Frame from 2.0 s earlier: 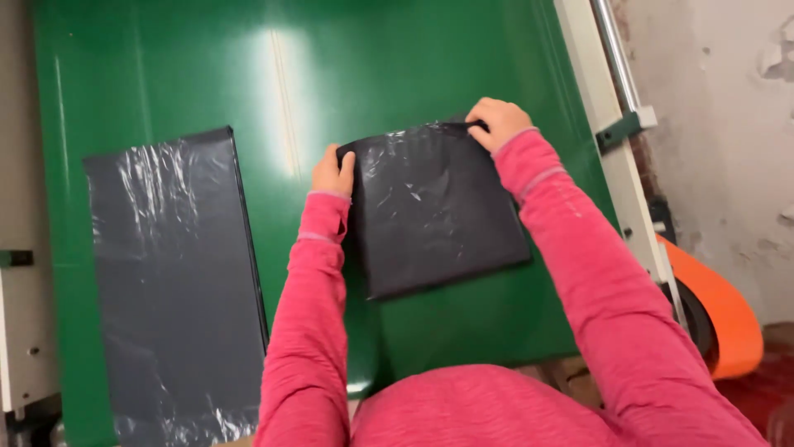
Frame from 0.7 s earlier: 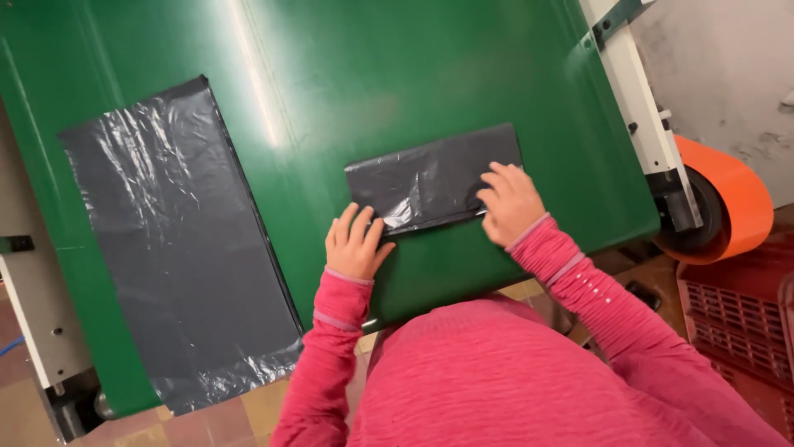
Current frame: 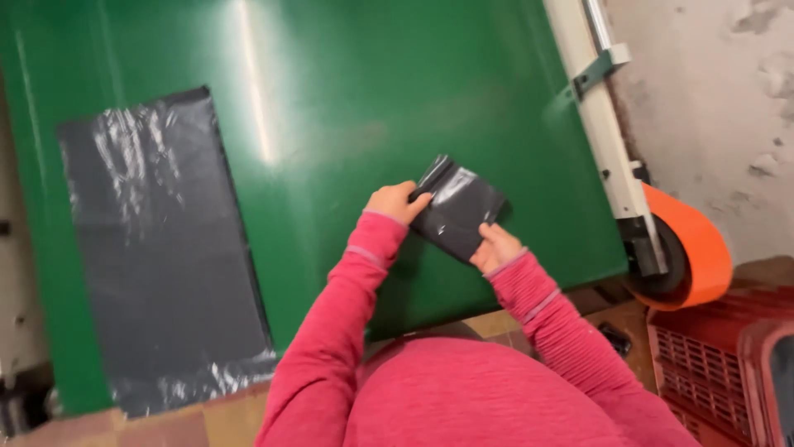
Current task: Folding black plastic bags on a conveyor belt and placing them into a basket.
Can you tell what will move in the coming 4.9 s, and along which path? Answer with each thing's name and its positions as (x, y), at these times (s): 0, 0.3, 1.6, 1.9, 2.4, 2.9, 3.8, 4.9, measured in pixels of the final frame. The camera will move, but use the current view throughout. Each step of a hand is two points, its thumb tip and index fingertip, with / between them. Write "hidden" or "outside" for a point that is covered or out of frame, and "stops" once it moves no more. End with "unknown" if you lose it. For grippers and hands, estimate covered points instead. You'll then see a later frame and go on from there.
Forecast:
black plastic bag: (458, 209) (541, 210) (541, 210) (541, 210) (541, 210) (541, 210) (541, 210) (527, 233)
black plastic bag: (164, 252) (164, 252) (291, 234) (296, 241) (301, 259) (337, 266) (403, 265) (541, 209)
left hand: (428, 197)/(412, 196) (388, 267)/(365, 249) (204, 187)/(194, 188) (235, 206)/(214, 195) (177, 277)/(222, 249) (315, 321)/(310, 318) (380, 257)/(370, 252) (501, 198)/(496, 182)
right hand: (483, 223)/(474, 213) (466, 274)/(474, 256) (315, 157)/(317, 151) (312, 175)/(313, 159) (355, 265)/(347, 262) (339, 327)/(317, 309) (422, 256)/(429, 241) (531, 208)/(555, 167)

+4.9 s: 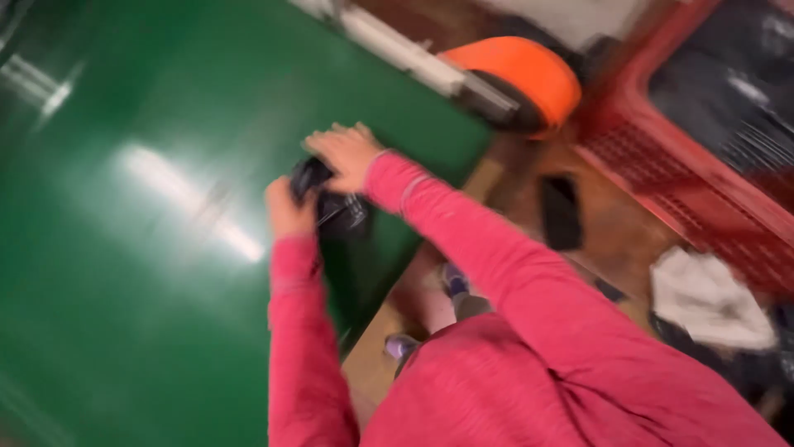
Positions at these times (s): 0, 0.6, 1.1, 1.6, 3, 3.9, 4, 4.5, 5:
black plastic bag: (340, 209) (635, 233) (620, 222) stops
black plastic bag: (320, 186) (640, 228) (620, 216) stops
black plastic bag: hidden hidden hidden hidden (200, 391) (225, 354) (227, 355) (209, 346) (231, 333)
left hand: (312, 189)/(293, 182) (430, 222)/(427, 206) (366, 302)/(356, 311) (308, 438)/(318, 444) outside (110, 396)/(98, 401) (107, 399)/(97, 405) (95, 421)/(150, 371) (212, 422)/(183, 423)
right hand: (329, 182)/(310, 135) (655, 235)/(670, 225) (536, 207)/(537, 195) (339, 328)/(329, 329) (353, 400)/(309, 396) (149, 312)/(140, 305) (154, 318)/(133, 307) (153, 335)/(133, 338) (260, 341)/(238, 345)

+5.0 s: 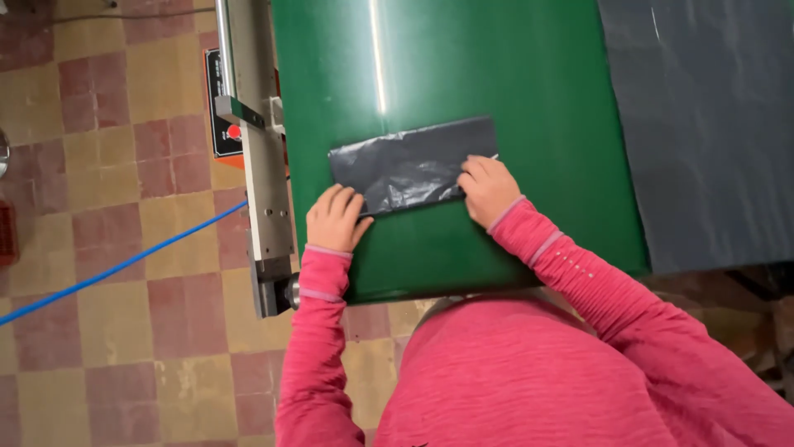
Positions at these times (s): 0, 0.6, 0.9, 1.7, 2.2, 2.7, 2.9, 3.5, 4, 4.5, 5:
black plastic bag: (414, 165) (447, 167) (436, 174) (354, 188) (354, 188) (354, 188) (354, 188) (354, 188) (354, 188) (354, 188) (404, 194)
black plastic bag: (707, 124) (707, 124) (707, 124) (564, 111) (546, 108) (548, 100) (558, 106) (612, 138) (609, 148) (566, 177) (416, 174)
left hand: (368, 215)/(356, 195) (409, 149)/(412, 167) (441, 179)/(420, 166) (523, 153)/(521, 147) (485, 23)/(468, 26) (440, 85)/(484, 76) (493, 113)/(475, 99) (607, 167)/(594, 170) (601, 115)/(580, 103) (528, 205)/(514, 198) (381, 161)/(359, 152)
right hand: (467, 197)/(455, 183) (477, 173)/(468, 166) (515, 222)/(508, 207) (696, 136)/(689, 126) (584, 5)/outside (638, 59)/(635, 48) (644, 107)/(641, 98) (596, 202)/(581, 186) (648, 158)/(634, 145) (553, 204)/(559, 169) (422, 186)/(438, 159)

